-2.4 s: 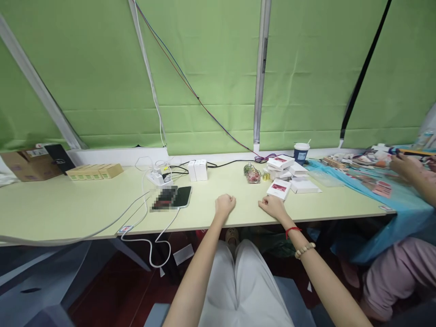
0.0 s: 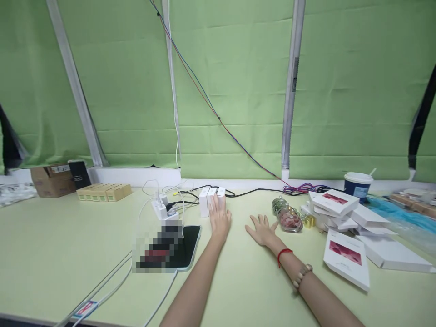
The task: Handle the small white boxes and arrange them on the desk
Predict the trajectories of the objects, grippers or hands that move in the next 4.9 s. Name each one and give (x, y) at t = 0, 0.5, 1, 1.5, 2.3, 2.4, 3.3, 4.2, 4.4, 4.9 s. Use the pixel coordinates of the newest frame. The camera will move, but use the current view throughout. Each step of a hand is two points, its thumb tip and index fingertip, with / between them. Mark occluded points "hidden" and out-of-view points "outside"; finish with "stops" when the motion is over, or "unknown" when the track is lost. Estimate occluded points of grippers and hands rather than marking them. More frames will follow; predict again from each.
small white box: (221, 197) (221, 197) (220, 200) (222, 201) (223, 201) (223, 201) (223, 201) (224, 201) (225, 202) (230, 202)
left hand: (226, 211)/(223, 196) (228, 211)/(223, 197) (228, 219)/(216, 207) (229, 219)/(219, 206) (222, 222)/(213, 210) (221, 221)/(210, 211) (238, 222)/(231, 206) (233, 219)/(229, 207) (234, 220)/(233, 207) (239, 223)/(237, 212)

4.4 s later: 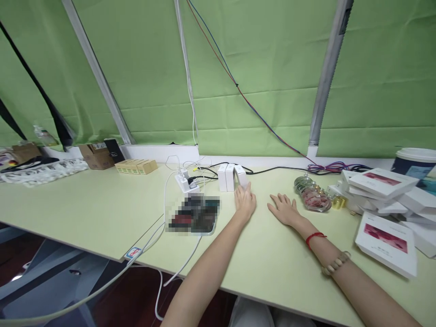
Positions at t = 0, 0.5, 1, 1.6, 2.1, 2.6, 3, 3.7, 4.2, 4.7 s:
small white box: (241, 176) (247, 177) (244, 176) (246, 177) (249, 176) (249, 178) (251, 177) (253, 177) (263, 179) (260, 179)
left hand: (251, 194)/(249, 182) (256, 197)/(254, 187) (253, 194)/(248, 182) (255, 194)/(253, 179) (254, 194)/(254, 182) (252, 190)/(255, 177) (253, 191)/(255, 176) (254, 189)/(259, 178) (260, 196)/(270, 182) (261, 191)/(258, 177)

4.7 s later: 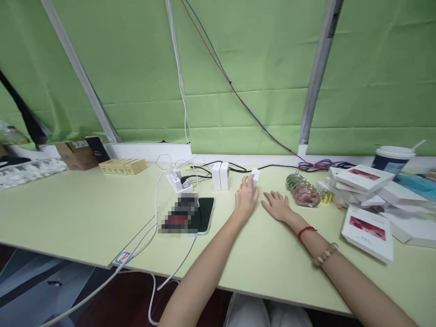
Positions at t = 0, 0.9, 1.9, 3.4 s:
small white box: (254, 177) (249, 177) (265, 187) (262, 186)
left hand: (254, 189)/(252, 176) (252, 184)/(245, 171) (260, 196)/(262, 181) (253, 190)/(259, 182)
right hand: (262, 201)/(264, 193) (262, 198)/(265, 184) (262, 187)/(270, 173) (268, 189)/(263, 179)

